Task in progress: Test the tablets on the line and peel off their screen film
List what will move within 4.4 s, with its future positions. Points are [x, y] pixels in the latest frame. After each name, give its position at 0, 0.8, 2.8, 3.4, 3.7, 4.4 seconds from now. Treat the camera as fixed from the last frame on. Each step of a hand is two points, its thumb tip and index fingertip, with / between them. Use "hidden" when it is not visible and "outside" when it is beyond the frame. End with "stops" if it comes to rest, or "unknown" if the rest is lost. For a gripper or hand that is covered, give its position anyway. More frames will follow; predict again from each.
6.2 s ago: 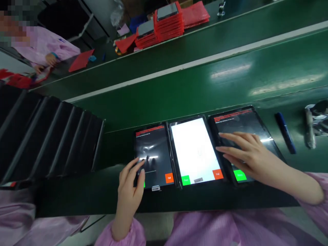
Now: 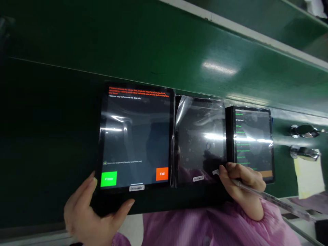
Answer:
black tablet: [137, 139] [136, 138] [130, 138] [139, 143] stops
white pen: [266, 197] [266, 198] [269, 211] [293, 168] [281, 150] [281, 150]
left hand: [130, 193]/[90, 178] [128, 194]/[91, 177] [120, 188]/[91, 174] [215, 193]/[220, 180] [166, 124]/[155, 103] [113, 107]/[113, 94]
right hand: [220, 164]/[238, 187] [220, 166]/[237, 188] [253, 195]/[246, 184] [309, 168]/[282, 149] [268, 141]/[258, 127] [252, 125]/[242, 119]

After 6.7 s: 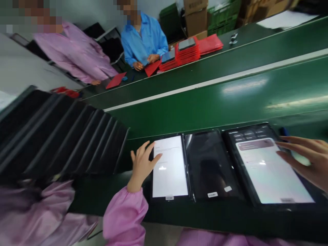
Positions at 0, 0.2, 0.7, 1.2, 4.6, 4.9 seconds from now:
black tablet: [268, 166] [268, 166] [268, 166] [268, 166] [212, 156] [211, 98]
left hand: [156, 153]/[154, 144] [156, 152]/[154, 142] [161, 151]/[158, 140] [157, 151]/[155, 143] [181, 143]/[202, 138] [182, 94]/[198, 97]
right hand: [283, 154]/[268, 145] [249, 148]/[241, 139] [246, 147]/[237, 137] [245, 147]/[236, 137] unknown

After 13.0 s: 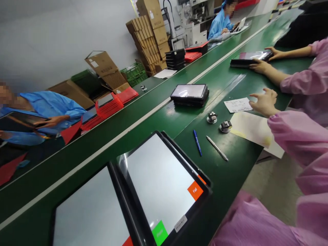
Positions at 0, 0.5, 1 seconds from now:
stack of black tablets: [161, 186] [161, 186] [172, 189]
right hand: [239, 96]/[239, 95] [215, 167]/[206, 162] [212, 169]/[207, 160]

